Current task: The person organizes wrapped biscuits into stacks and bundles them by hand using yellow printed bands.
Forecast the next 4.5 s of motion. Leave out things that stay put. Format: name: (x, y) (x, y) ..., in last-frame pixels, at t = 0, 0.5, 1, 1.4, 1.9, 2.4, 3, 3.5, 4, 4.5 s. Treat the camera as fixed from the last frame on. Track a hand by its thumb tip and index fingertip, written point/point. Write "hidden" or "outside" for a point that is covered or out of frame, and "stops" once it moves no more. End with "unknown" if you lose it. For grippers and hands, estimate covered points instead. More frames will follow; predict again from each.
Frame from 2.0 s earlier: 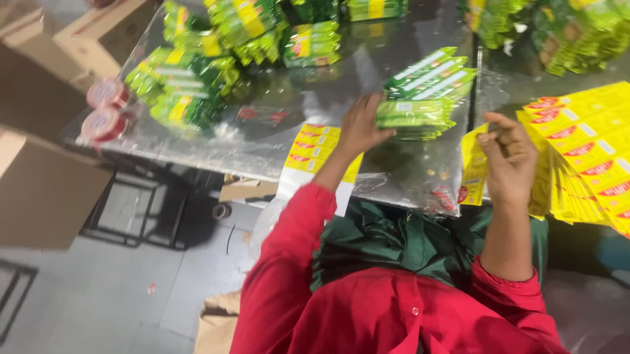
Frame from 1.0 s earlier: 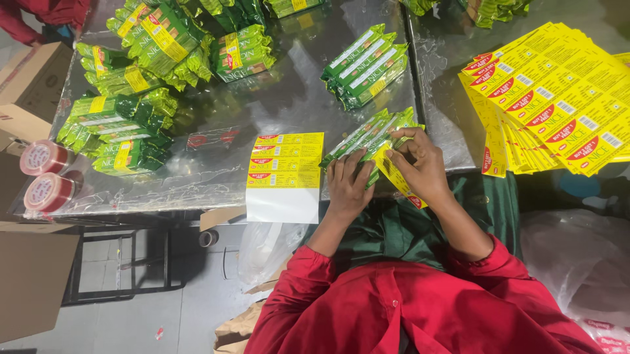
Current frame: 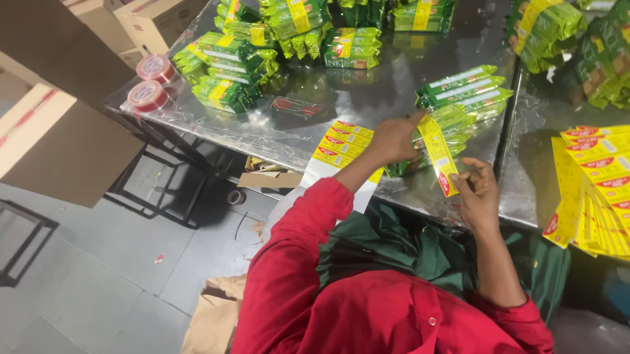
green biscuit three-pack: (431, 141) (432, 142) (428, 152) (432, 155) (436, 160) (439, 169) (406, 150) (398, 142) (316, 78) (312, 70)
yellow printed band: (438, 155) (423, 155) (418, 166) (422, 168) (431, 173) (433, 176) (400, 164) (395, 153) (309, 73) (309, 64)
biscuit bundle with white stripes: (463, 91) (463, 91) (463, 91) (463, 91) (463, 91) (463, 91) (463, 91) (463, 91) (457, 83) (441, 83)
left hand: (414, 154)/(427, 106) (419, 171)/(391, 130) (420, 182)/(391, 136) (419, 183)/(394, 138) (422, 189)/(401, 146) (429, 197)/(406, 156) (410, 185)/(380, 154) (399, 173)/(373, 149) (312, 88)/(312, 89) (399, 78)/(377, 57)
right hand: (453, 177)/(464, 161) (485, 167)/(496, 156) (454, 172)/(472, 156) (459, 176)/(476, 171) (477, 177)/(501, 170) (476, 178)/(496, 171) (390, 193)/(430, 146) (397, 176)/(438, 136) (456, 121)/(467, 73) (455, 115)/(451, 64)

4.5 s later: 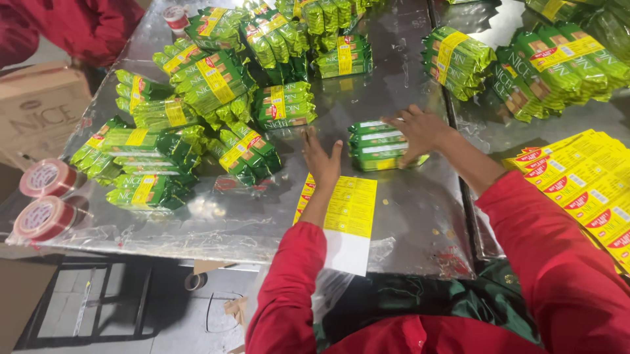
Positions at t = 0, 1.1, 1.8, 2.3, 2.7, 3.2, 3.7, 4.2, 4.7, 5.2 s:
biscuit bundle with white stripes: (385, 145) (269, 97) stops
banded green biscuit bundle: (458, 61) (466, 62) (338, 90) (321, 108) (329, 119) stops
banded green biscuit bundle: (565, 55) (565, 55) (565, 55) (565, 55) (560, 51) (343, 77) (332, 93) stops
banded green biscuit bundle: (530, 90) (530, 90) (530, 90) (530, 90) (530, 90) (530, 90) (519, 79) (273, 60) (262, 94) (262, 94)
banded green biscuit bundle: hidden hidden hidden hidden hidden (487, 84) (487, 84) (487, 84) (487, 84) (432, 37)
left hand: (340, 142)/(311, 127) (329, 142)/(306, 125) (329, 141)/(308, 125) (331, 145)/(312, 126) (336, 143)/(316, 125) (338, 146)/(321, 128) (335, 151)/(316, 133) (333, 154)/(318, 136) (338, 151)/(323, 132) (340, 150)/(325, 131)
right hand: (406, 167)/(385, 119) (390, 49)/(409, 15) (350, 73)/(370, 56) (325, 107)/(328, 82) (525, 72)/(582, 11) (350, 77)/(347, 21) (509, 101)/(550, 58) (297, 94)/(285, 44) (439, 86)/(446, 41) (439, 70)/(448, 22)

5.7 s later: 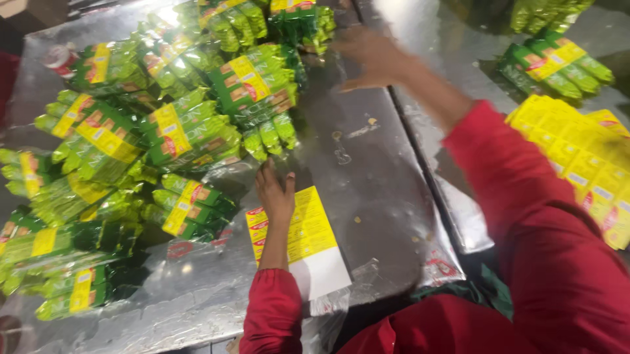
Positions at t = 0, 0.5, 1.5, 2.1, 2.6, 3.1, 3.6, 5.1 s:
banded green biscuit bundle: (269, 136) (269, 136) (269, 136) (269, 136) (269, 136) (276, 146) (247, 135) (249, 142)
banded green biscuit bundle: (266, 108) (266, 108) (266, 108) (266, 108) (266, 108) (263, 117) (230, 102) (238, 102)
banded green biscuit bundle: (253, 81) (253, 81) (253, 81) (253, 81) (253, 81) (253, 92) (220, 77) (210, 93)
banded green biscuit bundle: (556, 63) (546, 64) (203, 245) (166, 212) (134, 220) stops
left hand: (291, 175)/(270, 159) (279, 163)/(257, 146) (227, 256)/(193, 235) (201, 225)/(162, 198) (185, 176)/(169, 165) (304, 143)/(293, 108) (290, 111)/(272, 89) (424, 175)/(412, 145)
right hand: (343, 91)/(332, 44) (527, 92)/(547, 36) (433, 238)/(404, 189) (436, 249)/(433, 222) (435, 249)/(432, 223) (436, 248)/(432, 220) (441, 245)/(436, 219) (530, 58)/(567, 14)

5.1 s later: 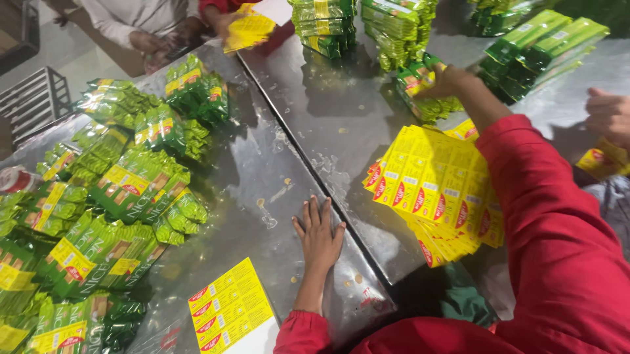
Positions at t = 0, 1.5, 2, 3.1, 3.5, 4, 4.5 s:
banded green biscuit bundle: (425, 90) (220, 176) stops
stack of green biscuit packets: (399, 29) (391, 44) (306, 131) (299, 230) (289, 273) (289, 285) (293, 279)
left hand: (344, 224)/(327, 198) (342, 230)/(324, 202) (313, 208)/(276, 192) (298, 250)/(288, 248) (250, 253)/(251, 258) (321, 352)/(301, 290) (293, 285)/(273, 285)
right hand: (415, 99)/(434, 59) (385, 50)/(398, 15) (334, 138)/(313, 103) (278, 253)/(283, 216) (222, 209)/(254, 196) (226, 215)/(257, 204) (243, 238)/(272, 225)

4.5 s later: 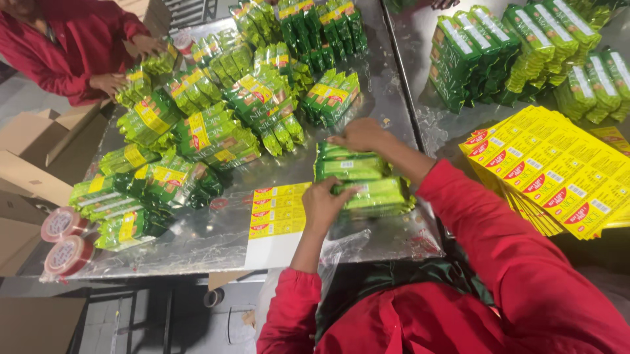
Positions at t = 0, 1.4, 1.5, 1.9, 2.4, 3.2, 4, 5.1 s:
stack of green biscuit packets: (362, 179) (369, 170) (369, 170) (369, 170) (369, 170) (369, 170) (359, 193) (354, 188)
stack of green biscuit packets: (471, 57) (471, 57) (426, 24) (392, 66) (372, 78) (347, 108) (325, 116) (325, 116)
white backing sheet with yellow labels: (278, 225) (278, 225) (278, 225) (278, 225) (278, 225) (278, 225) (275, 231) (301, 266)
left hand: (359, 188)/(341, 184) (408, 68)/(387, 46) (422, 61)/(402, 37) (370, 67)/(354, 87) (349, 76)/(354, 56) (333, 99)/(349, 82) (261, 277)/(256, 263) (281, 304)/(284, 295)
right hand: (328, 142)/(353, 144) (447, 14)/(467, 7) (457, 12)/(461, 21) (409, 38)/(420, 47) (402, 98)/(401, 92) (356, 133)/(353, 113) (358, 234)/(339, 216) (325, 323)/(319, 305)

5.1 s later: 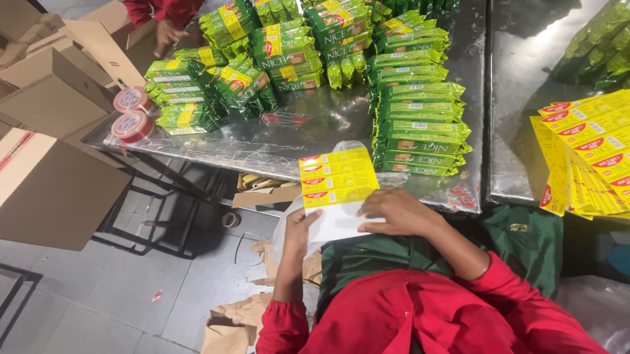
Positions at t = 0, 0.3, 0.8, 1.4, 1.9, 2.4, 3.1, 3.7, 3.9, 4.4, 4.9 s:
white backing sheet with yellow labels: (341, 194) (350, 195) (351, 194) (347, 201) (348, 204) (359, 201) (374, 180) (328, 157) (308, 137) (321, 146) (321, 146)
yellow printed band: (341, 196) (348, 189) (364, 194) (366, 193) (365, 196) (369, 198) (385, 164) (448, 123) (481, 107) (390, 163) (433, 178)
left hand: (319, 212)/(323, 207) (338, 212)/(339, 205) (356, 219)/(354, 200) (356, 212)/(356, 192) (357, 221)/(359, 202) (363, 225)/(362, 217) (348, 205)/(348, 195) (292, 171)/(290, 162) (286, 153)/(271, 152) (368, 144)/(365, 131) (423, 167)/(422, 159)
right hand: (363, 227)/(360, 212) (344, 212)/(338, 196) (359, 208)/(361, 195) (358, 203)/(356, 192) (361, 208)/(359, 195) (366, 212)/(365, 202) (386, 179)/(383, 173) (498, 120)/(492, 121) (509, 124)/(495, 118) (418, 196)/(416, 189) (440, 188)/(446, 178)

